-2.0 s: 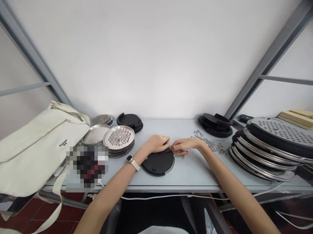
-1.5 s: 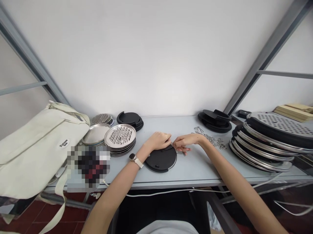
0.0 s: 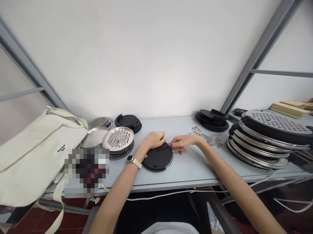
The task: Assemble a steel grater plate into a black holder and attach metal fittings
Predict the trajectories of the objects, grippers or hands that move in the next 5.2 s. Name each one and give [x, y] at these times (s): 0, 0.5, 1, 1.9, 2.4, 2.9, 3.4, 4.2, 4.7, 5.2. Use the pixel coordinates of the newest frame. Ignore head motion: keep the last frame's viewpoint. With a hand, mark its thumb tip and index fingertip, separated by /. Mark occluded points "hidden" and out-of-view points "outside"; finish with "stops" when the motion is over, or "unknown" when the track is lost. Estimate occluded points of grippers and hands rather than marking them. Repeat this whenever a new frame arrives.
small metal fitting: [170, 144] [167, 141] [168, 137] [165, 139] [165, 138] [166, 128] [168, 127] [165, 132] [163, 137] [164, 138]
right hand: [174, 148]/[180, 148] [170, 144]/[175, 148] [170, 137]/[171, 143] [166, 140]/[171, 144] [168, 137]/[168, 140] [168, 129]/[169, 131] [169, 127]/[171, 130] [166, 130]/[168, 134] [164, 139]/[168, 142] [164, 140]/[170, 142]

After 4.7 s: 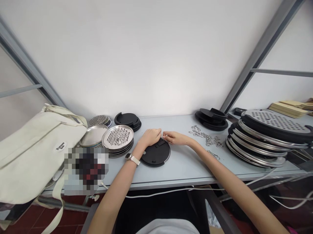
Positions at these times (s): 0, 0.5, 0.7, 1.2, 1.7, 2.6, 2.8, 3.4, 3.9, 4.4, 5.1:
small metal fitting: [163, 136] [163, 137] [164, 138] [165, 139] stops
right hand: [164, 138]/[168, 141] [164, 139]/[169, 140] [165, 140]/[170, 141] [168, 142]/[171, 143] [167, 142]/[172, 145] [169, 144]/[174, 145] stops

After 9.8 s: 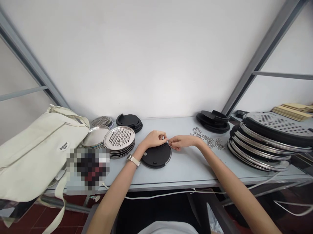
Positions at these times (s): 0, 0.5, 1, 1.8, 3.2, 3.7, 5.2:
left hand: [167, 140]/[165, 141] [167, 139]/[165, 141] [166, 138]/[165, 139] [166, 145]/[159, 147] stops

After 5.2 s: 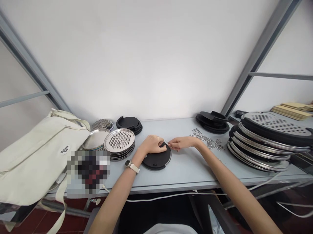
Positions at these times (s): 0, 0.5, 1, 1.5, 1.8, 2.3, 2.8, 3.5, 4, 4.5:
left hand: [164, 147]/[159, 148] [164, 147]/[159, 147] [163, 146]/[158, 147] [163, 146]/[159, 147] [163, 146]/[159, 147] [163, 146]/[159, 147] [164, 146]/[159, 147] [164, 146]/[163, 141] [164, 146]/[164, 144] [164, 146]/[164, 144]
right hand: [169, 147]/[177, 150] [170, 147]/[177, 150] [170, 147]/[177, 149] [167, 145]/[172, 149] [169, 146]/[170, 147] [168, 144]/[171, 147] [167, 143]/[171, 146] [169, 146]/[174, 148] [169, 146]/[173, 149] [168, 146]/[171, 149]

